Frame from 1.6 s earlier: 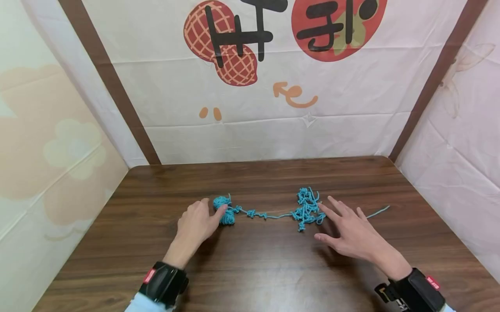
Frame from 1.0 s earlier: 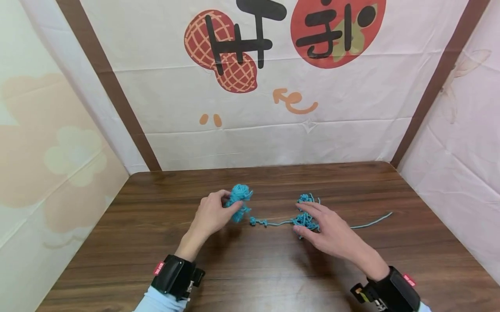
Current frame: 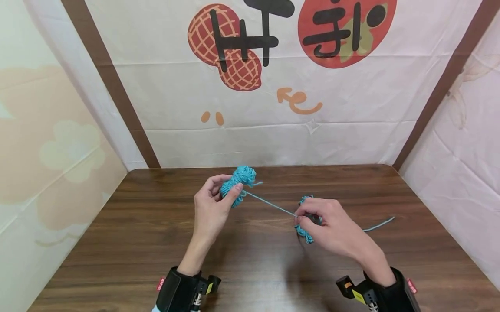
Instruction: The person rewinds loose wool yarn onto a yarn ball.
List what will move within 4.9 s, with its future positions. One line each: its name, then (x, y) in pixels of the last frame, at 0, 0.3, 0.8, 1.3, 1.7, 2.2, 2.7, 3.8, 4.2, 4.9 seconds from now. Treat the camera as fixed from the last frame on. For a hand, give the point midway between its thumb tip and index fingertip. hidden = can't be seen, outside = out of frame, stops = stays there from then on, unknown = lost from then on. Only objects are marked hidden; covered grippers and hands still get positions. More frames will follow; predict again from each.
turquoise yarn ball: (238, 185) (249, 192) (267, 215) (281, 236) (247, 175) (263, 197) (284, 232) (286, 238) (290, 240) (253, 182)
loose tangled turquoise yarn: (306, 220) (310, 206) (307, 225) (314, 222) (306, 219) (309, 207) (312, 218) (310, 224) (312, 224) (306, 231)
left hand: (227, 180) (236, 185) (256, 209) (266, 235) (236, 183) (251, 202) (268, 233) (268, 239) (271, 241) (240, 190)
right hand: (287, 220) (270, 214) (286, 207) (293, 193) (271, 214) (266, 228) (279, 216) (284, 209) (287, 208) (278, 217)

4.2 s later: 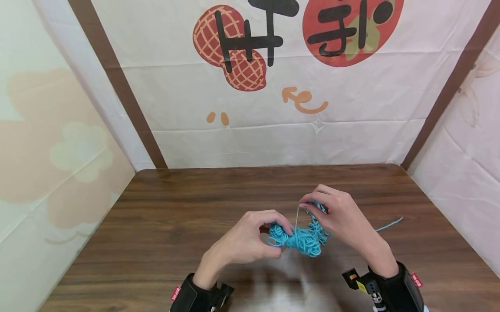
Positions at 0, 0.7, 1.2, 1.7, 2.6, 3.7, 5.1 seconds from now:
turquoise yarn ball: (295, 240) (258, 182) (273, 204) (288, 227) (289, 233) (254, 178) (291, 234)
loose tangled turquoise yarn: (317, 224) (312, 231) (308, 218) (312, 225) (317, 218) (316, 226) (316, 221)
left hand: (276, 241) (245, 189) (257, 208) (268, 228) (268, 236) (239, 188) (270, 236)
right hand: (292, 208) (283, 217) (272, 233) (274, 215) (289, 193) (285, 205) (289, 204)

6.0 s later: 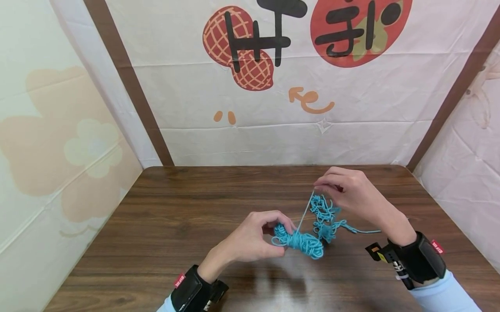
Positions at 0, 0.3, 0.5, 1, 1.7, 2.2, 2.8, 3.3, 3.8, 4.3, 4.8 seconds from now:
turquoise yarn ball: (298, 241) (296, 240) (293, 233) (268, 185) (272, 195) (284, 222) (296, 245) (299, 251) (295, 248) (286, 226) (260, 182)
loose tangled turquoise yarn: (325, 218) (325, 218) (325, 218) (325, 226) (319, 204) (318, 203) (324, 227) (325, 223) (325, 219) (324, 219) (324, 227)
left hand: (277, 241) (275, 241) (273, 235) (253, 193) (258, 199) (272, 225) (277, 245) (278, 251) (275, 249) (267, 232) (245, 191)
right hand: (307, 190) (310, 188) (312, 190) (299, 217) (284, 240) (285, 233) (295, 210) (303, 200) (307, 191) (310, 190) (296, 219)

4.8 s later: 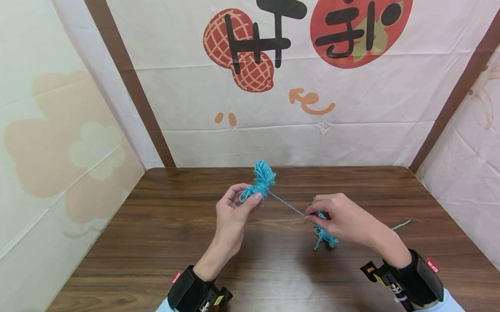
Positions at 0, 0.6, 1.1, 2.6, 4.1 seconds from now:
turquoise yarn ball: (260, 183) (275, 200) (292, 233) (289, 252) (291, 249)
loose tangled turquoise yarn: (324, 228) (319, 206) (320, 225) (325, 219) (319, 225)
left hand: (245, 192) (260, 203) (272, 230) (271, 247) (286, 246)
right hand: (296, 220) (285, 237) (285, 224) (309, 195) (287, 232)

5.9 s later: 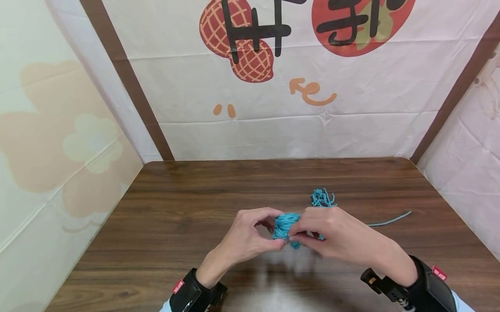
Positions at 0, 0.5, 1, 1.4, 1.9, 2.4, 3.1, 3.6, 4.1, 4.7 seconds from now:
turquoise yarn ball: (287, 228) (291, 237) (291, 240) (290, 238) (270, 204) (274, 198) (287, 227) (291, 232) (294, 238) (294, 239)
loose tangled turquoise yarn: (323, 200) (322, 200) (322, 216) (326, 215) (325, 220) (323, 200) (321, 195) (323, 210) stops
left hand: (276, 230) (279, 233) (276, 238) (273, 235) (254, 205) (259, 198) (277, 223) (279, 229) (280, 235) (280, 234)
right hand: (282, 242) (283, 241) (288, 217) (295, 198) (293, 204) (277, 234) (285, 229) (291, 213) (293, 201) (295, 193)

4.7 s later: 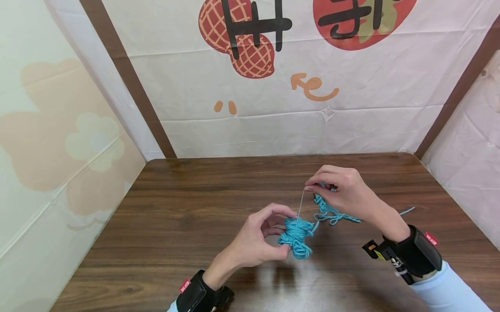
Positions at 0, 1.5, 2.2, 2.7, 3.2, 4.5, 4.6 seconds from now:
turquoise yarn ball: (296, 237) (288, 223) (295, 235) (295, 235) (295, 233) (274, 199) (277, 202)
loose tangled turquoise yarn: (328, 209) (324, 196) (324, 204) (324, 209) (326, 205) (324, 201) (324, 201)
left hand: (282, 232) (278, 223) (281, 233) (283, 232) (280, 231) (263, 201) (265, 203)
right hand: (297, 190) (285, 231) (289, 217) (293, 204) (305, 186) (280, 241) (281, 240)

